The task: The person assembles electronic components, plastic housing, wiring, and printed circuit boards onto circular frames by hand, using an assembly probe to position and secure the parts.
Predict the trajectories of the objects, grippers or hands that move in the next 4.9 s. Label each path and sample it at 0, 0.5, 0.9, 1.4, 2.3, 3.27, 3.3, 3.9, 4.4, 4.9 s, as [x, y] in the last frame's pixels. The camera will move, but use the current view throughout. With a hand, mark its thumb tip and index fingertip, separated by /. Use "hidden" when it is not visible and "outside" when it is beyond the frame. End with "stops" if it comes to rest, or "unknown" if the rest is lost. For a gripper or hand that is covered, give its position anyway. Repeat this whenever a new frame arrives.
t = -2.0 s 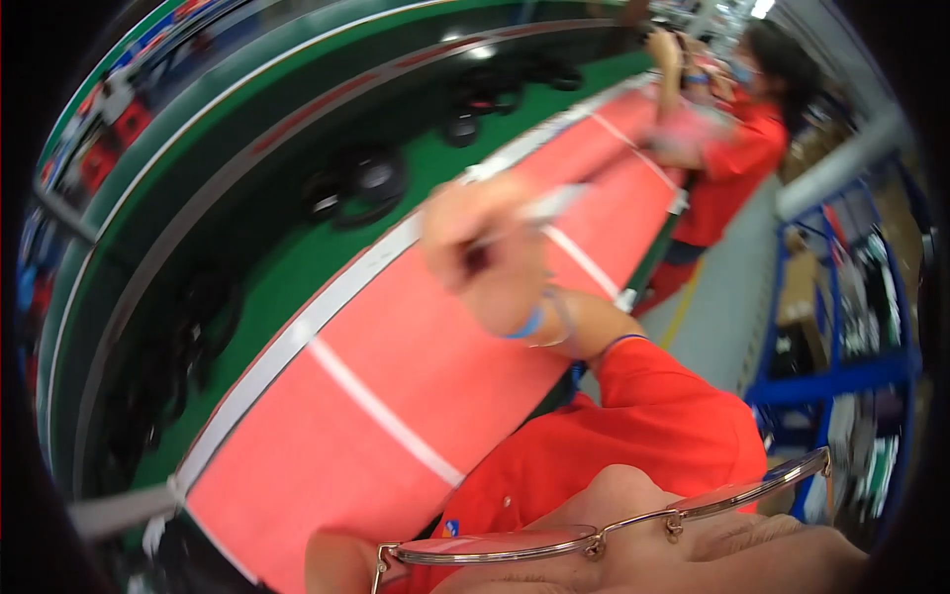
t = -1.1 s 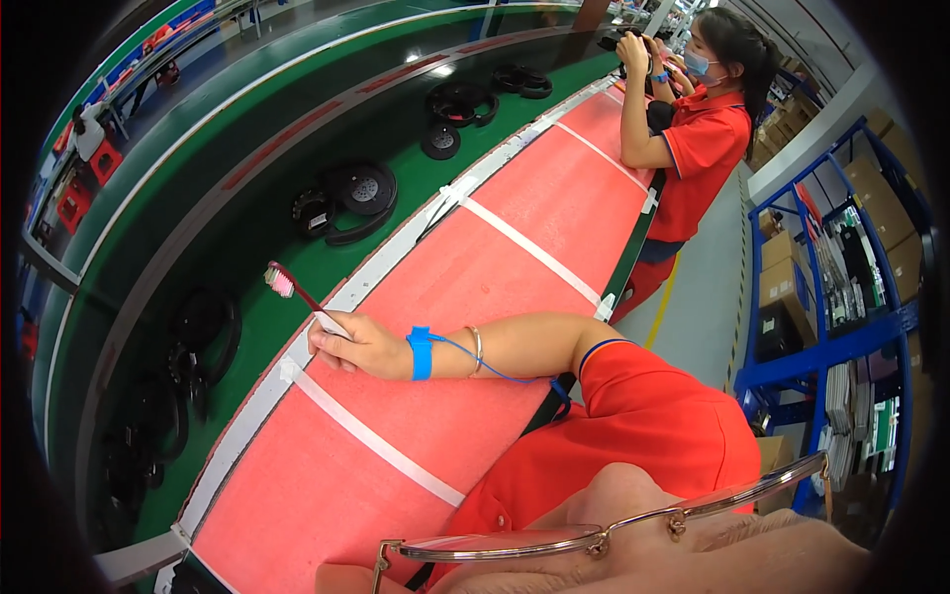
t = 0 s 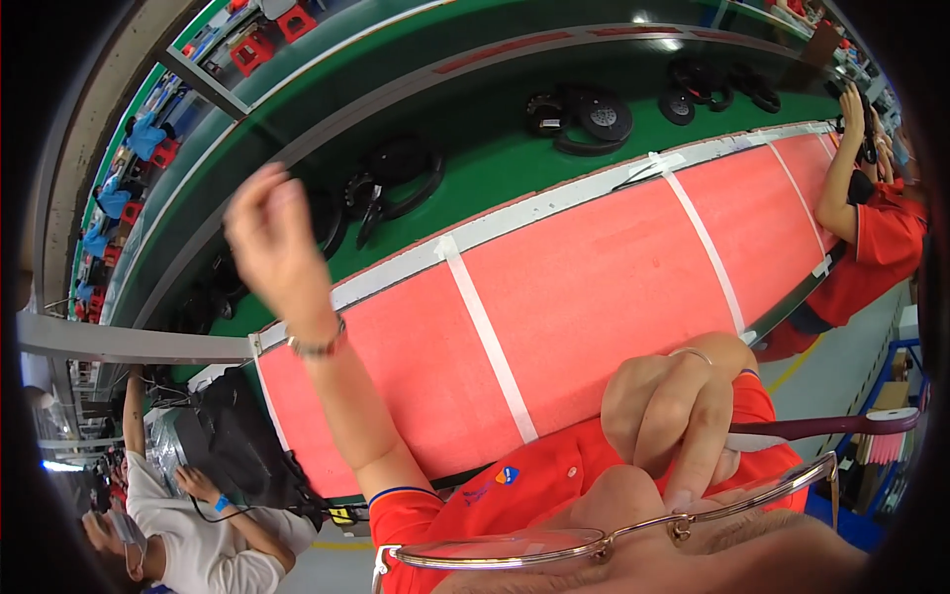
maroon and white toothbrush: [816, 428] [846, 404] [863, 437] [618, 244] [602, 333] [663, 247] [664, 226] [602, 128] [612, 123] [600, 124]
black headphone assembly with open earcup: [395, 178] [401, 172] [435, 173] [582, 285] [577, 294] [581, 293] [583, 294] [532, 168] [535, 121] [565, 112]
black headphone assembly with open earcup: [322, 226] [322, 226] [322, 226] [322, 226] [322, 226] [322, 226] [322, 226] [322, 226] [322, 226] [385, 181]
left hand: [286, 207]/[273, 191] [391, 216]/[379, 198] [416, 208]/[411, 197] [593, 379]/[595, 367] [598, 392]/[603, 365] [598, 392]/[601, 369] [598, 393]/[601, 371] [478, 198]/[478, 173] [479, 188]/[486, 164] [416, 213]/[399, 193]
right hand: [733, 475]/[659, 518] [753, 467]/[697, 506] [779, 478]/[729, 500] [643, 282]/[627, 255] [644, 346]/[611, 329] [657, 281]/[650, 256] [654, 274]/[649, 253] [592, 176]/[587, 157] [577, 123]/[580, 139] [589, 137]/[593, 126]

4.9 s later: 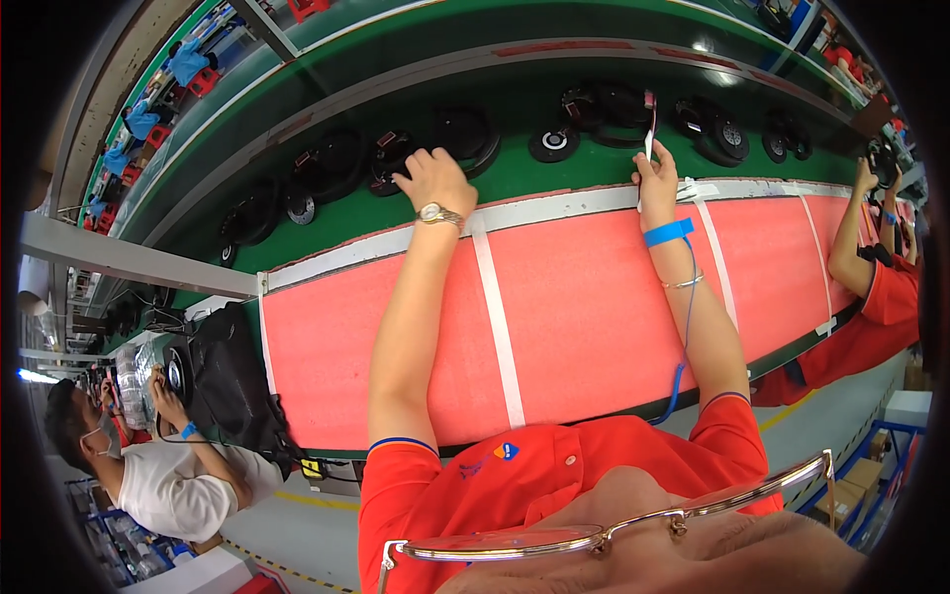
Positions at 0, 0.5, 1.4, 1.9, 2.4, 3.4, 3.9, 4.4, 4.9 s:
maroon and white toothbrush: [650, 141] [613, 169] [667, 172] [669, 222] [586, 281] [591, 271] [643, 228] [671, 190] hidden
black headphone assembly with open earcup: [444, 144] [552, 145] [580, 186] [592, 242] [573, 244] [572, 244] [568, 245] [568, 237] [575, 143]
left hand: [455, 184]/[442, 161] [540, 184]/[548, 170] [455, 126]/[483, 132] [577, 320]/[588, 301] [582, 339]/[593, 328] [581, 339]/[595, 328] [580, 338]/[595, 328] [573, 315]/[591, 305] [521, 170]/[519, 164]
right hand: [638, 151]/[643, 141] [588, 157]/[575, 181] [648, 188]/[630, 195] [651, 241]/[643, 257] [614, 287]/[593, 259] [610, 293]/[579, 267] [647, 255]/[642, 225] [655, 204]/[654, 202] [623, 149]/[630, 135]

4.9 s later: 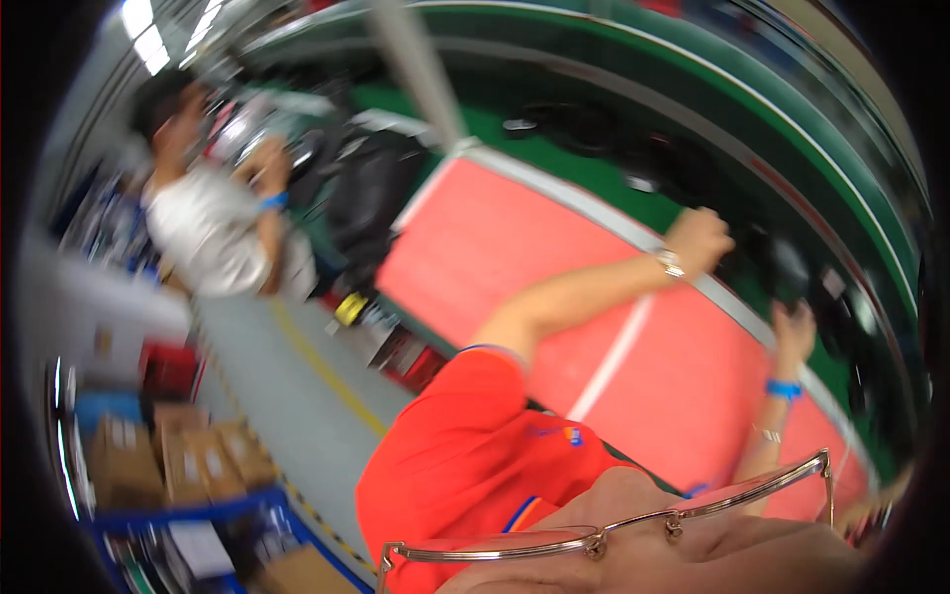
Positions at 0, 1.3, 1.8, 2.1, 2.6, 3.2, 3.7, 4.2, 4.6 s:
black headphone assembly with open earcup: [678, 168] [678, 168] [753, 217] [740, 303] [678, 319] [652, 301] hidden hidden hidden
left hand: [716, 252]/[719, 248] [689, 205]/[693, 188] [746, 241]/[741, 224] [730, 338]/[729, 335] [706, 363]/[698, 354] [714, 359]/[699, 346] [712, 353]/[700, 347] [694, 335]/[691, 321] [691, 333]/[689, 306]
right hand: [780, 302]/[790, 298] [798, 293]/[803, 288] [794, 289]/[776, 278] [765, 281]/[745, 259] [746, 269]/[728, 252] [733, 259]/[717, 247] [726, 266]/[711, 255] [692, 262]/[677, 253] [692, 268]/[679, 260]

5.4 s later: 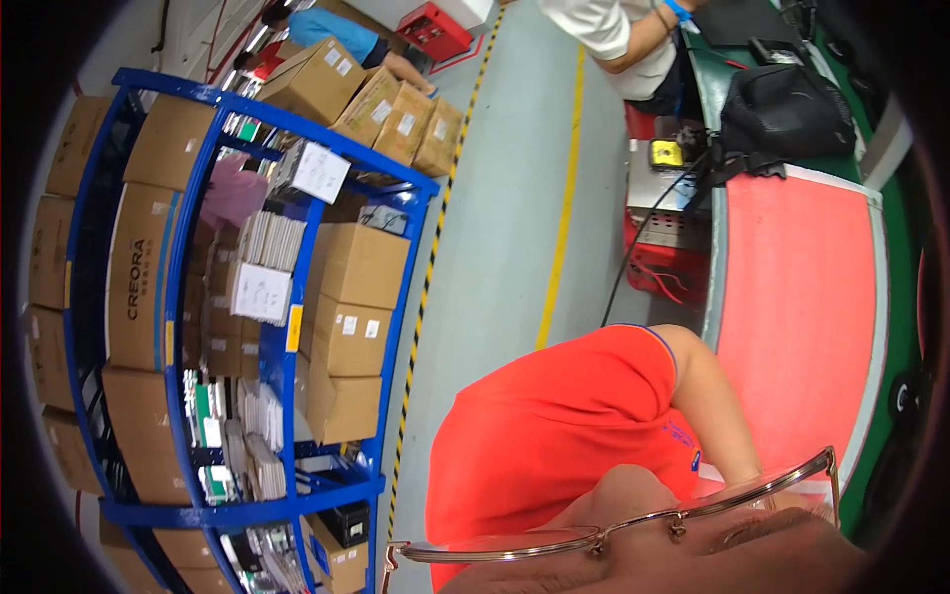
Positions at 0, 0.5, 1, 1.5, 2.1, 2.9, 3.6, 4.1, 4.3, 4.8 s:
maroon and white toothbrush: hidden outside [748, 585] [730, 549] [721, 547] outside outside outside outside outside
left hand: [796, 546]/[829, 534] [696, 561]/[699, 572] [672, 537]/[673, 555] [693, 529]/[708, 546] [689, 533]/[705, 548] [699, 518]/[708, 546] [812, 566]/[815, 584] [798, 590]/[816, 593] [840, 525]/[854, 525] [856, 496]/[870, 492]
right hand: [814, 532]/[824, 514] [783, 578]/[793, 569] outside [695, 571]/[730, 556] [687, 565]/[724, 554] outside outside outside outside outside

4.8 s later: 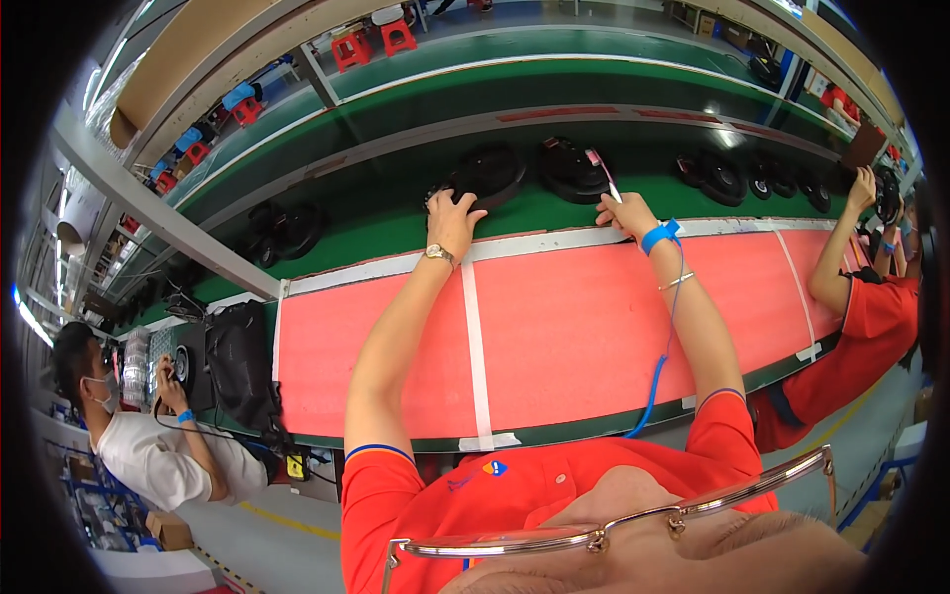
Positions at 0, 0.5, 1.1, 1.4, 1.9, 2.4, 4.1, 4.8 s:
maroon and white toothbrush: [610, 184] [615, 209] [639, 266] [624, 260] [516, 302] [563, 356] [629, 259] [570, 193]
black headphone assembly with open earcup: [481, 178] [516, 227] [543, 302] [537, 300] [548, 309] [551, 308] [551, 310] [491, 188]
left hand: [481, 212]/[472, 197] [508, 266]/[493, 236] [486, 348]/[496, 313] [530, 382]/[523, 331] [542, 396]/[541, 349] [547, 402]/[546, 358] [564, 408]/[560, 369] [474, 220]/[442, 197]
right hand: [597, 191]/[597, 205] [591, 219]/[582, 209] [626, 283]/[608, 275] [618, 281]/[622, 261] [533, 315]/[530, 297] [576, 360]/[566, 345] [629, 274]/[628, 270] [550, 211]/[553, 205]

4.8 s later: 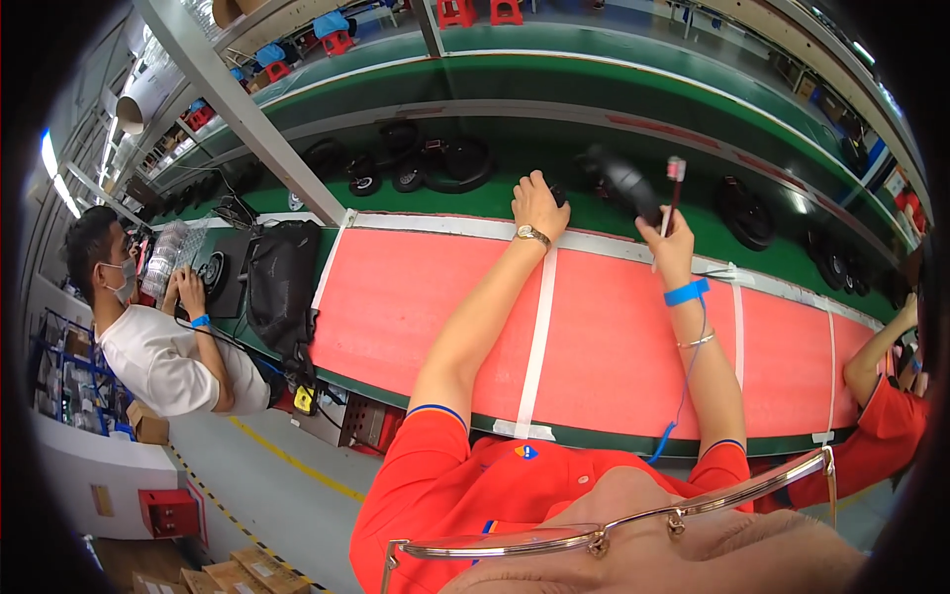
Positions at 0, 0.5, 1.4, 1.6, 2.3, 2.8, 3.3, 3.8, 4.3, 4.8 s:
maroon and white toothbrush: [668, 212] [673, 226] [678, 226] [669, 213] [640, 215] [647, 212] [649, 204] [671, 273] [650, 257] [625, 354]
black headphone assembly with open earcup: [616, 183] [616, 178] [682, 191] stops
black headphone assembly with open earcup: [450, 165] [450, 165] [489, 159] [491, 158] [587, 188] [612, 198] [604, 218] [635, 310] [619, 306] [620, 309]
left hand: [565, 207]/[540, 174] [610, 188]/[566, 155] [510, 187]/[474, 163] [518, 184]/[484, 164] [602, 239]/[592, 206] [606, 242]/[612, 212] [509, 182]/[562, 203] [589, 336]/[597, 301] [600, 401]/[626, 377] [607, 408]/[622, 386]
right hand: [644, 223]/[648, 218] [662, 212]/[656, 214] [670, 214]/[670, 203] [657, 209]/[651, 199] [621, 227]/[629, 223] [633, 208]/[626, 230] [648, 227]/[628, 221] [671, 302]/[656, 295] [655, 273]/[656, 255] [645, 378]/[634, 350]

